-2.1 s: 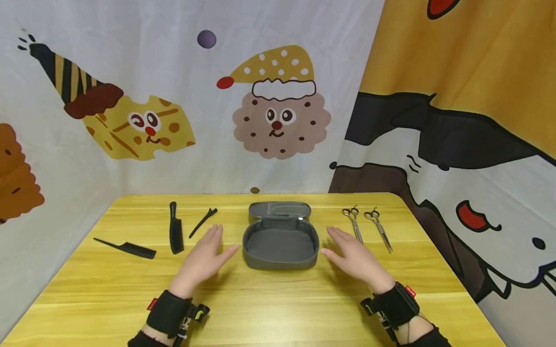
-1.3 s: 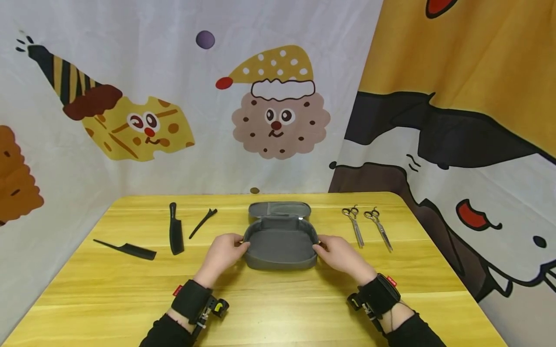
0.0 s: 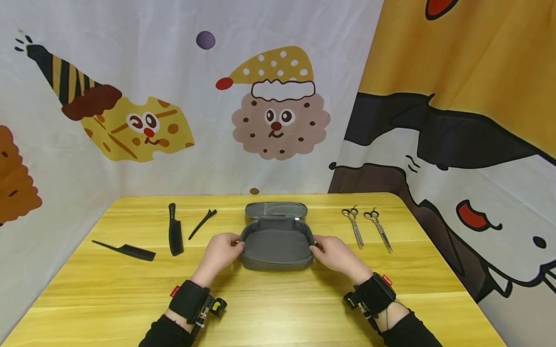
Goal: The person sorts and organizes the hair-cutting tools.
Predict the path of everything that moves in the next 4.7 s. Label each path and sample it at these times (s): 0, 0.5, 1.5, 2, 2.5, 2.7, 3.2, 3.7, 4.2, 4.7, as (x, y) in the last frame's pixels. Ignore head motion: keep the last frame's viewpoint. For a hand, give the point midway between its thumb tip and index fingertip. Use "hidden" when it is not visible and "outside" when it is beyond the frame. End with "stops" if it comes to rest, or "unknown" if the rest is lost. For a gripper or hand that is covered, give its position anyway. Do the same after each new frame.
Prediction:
left hand: (245, 245) (238, 235) (245, 234) (252, 238) (260, 241) (262, 243) (273, 248) (283, 251) (291, 249) (305, 241)
right hand: (311, 247) (321, 236) (350, 223) (359, 226) (360, 225) (359, 225) (356, 234) (356, 234) (358, 233) (359, 232)

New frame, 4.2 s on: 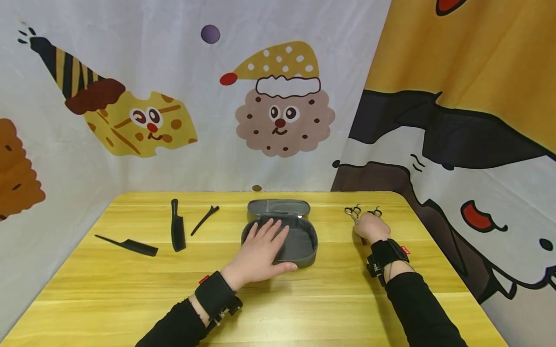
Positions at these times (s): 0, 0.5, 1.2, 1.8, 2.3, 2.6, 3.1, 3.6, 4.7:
silver thinning scissors: (356, 221) (355, 221) (355, 220) (348, 213) (336, 208) (326, 206) (312, 208) (303, 211) (296, 214)
left hand: (294, 247) (308, 240) (316, 236) (311, 220) (306, 205) (302, 204) (290, 200) (286, 201) (280, 211)
right hand: (361, 232) (362, 231) (363, 229) (354, 222) (342, 213) (334, 213) (320, 214) (312, 215) (306, 215)

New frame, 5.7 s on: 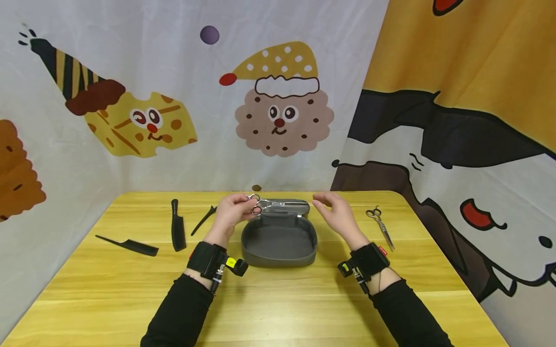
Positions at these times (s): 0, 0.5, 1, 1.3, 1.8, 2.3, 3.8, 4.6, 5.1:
silver thinning scissors: (274, 203) (264, 203) (255, 203) (251, 202) (246, 203) (247, 204) (249, 207) (245, 207) (242, 209)
left hand: (256, 203) (245, 203) (238, 203) (235, 203) (230, 203) (231, 204) (233, 206) (228, 207) (225, 207)
right hand: (315, 200) (311, 209) (308, 213) (311, 212) (309, 212) (298, 217) (295, 214) (293, 227) (294, 236)

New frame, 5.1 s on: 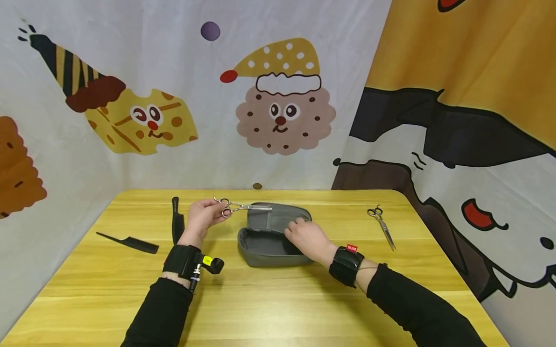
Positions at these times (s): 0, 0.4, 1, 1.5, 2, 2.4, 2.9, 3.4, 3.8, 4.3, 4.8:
silver thinning scissors: (242, 207) (240, 206) (239, 206) (240, 207) (240, 207) (239, 205) (241, 205) (251, 208) (259, 209) (264, 209) (269, 210)
left hand: (225, 205) (223, 202) (224, 200) (224, 201) (224, 203) (224, 201) (227, 201) (237, 202) (243, 205) (248, 205) (253, 206)

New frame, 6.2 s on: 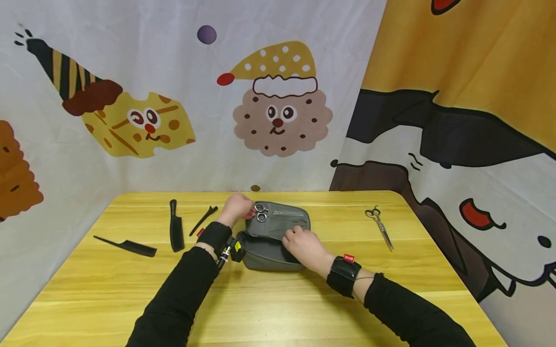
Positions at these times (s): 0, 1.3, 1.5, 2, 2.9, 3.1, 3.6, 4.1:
left hand: (255, 206) (241, 201) (237, 201) (235, 202) (232, 206) (231, 206) (236, 209) (238, 213)
right hand: (293, 242) (294, 240) (294, 239) (295, 233) (291, 228) (293, 227) (298, 222) (310, 216)

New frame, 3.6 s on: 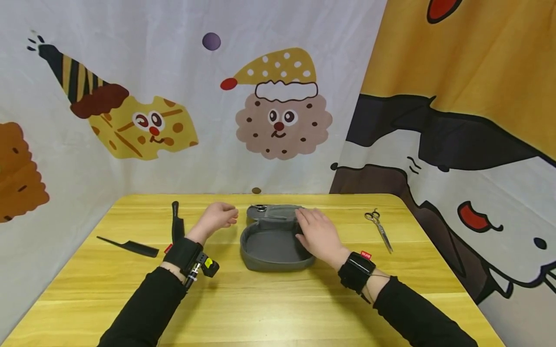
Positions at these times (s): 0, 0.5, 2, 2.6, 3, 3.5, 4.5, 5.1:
silver cutting scissors: (380, 227) (380, 227) (380, 227) (378, 226) (379, 226) (379, 226) (364, 219) (335, 209)
left hand: (237, 210) (240, 214) (259, 238) (268, 248) (272, 250) (279, 253) (287, 244) (280, 222)
right hand: (298, 223) (310, 218) (377, 226) (384, 237) (384, 238) (386, 235) (373, 227) (343, 215)

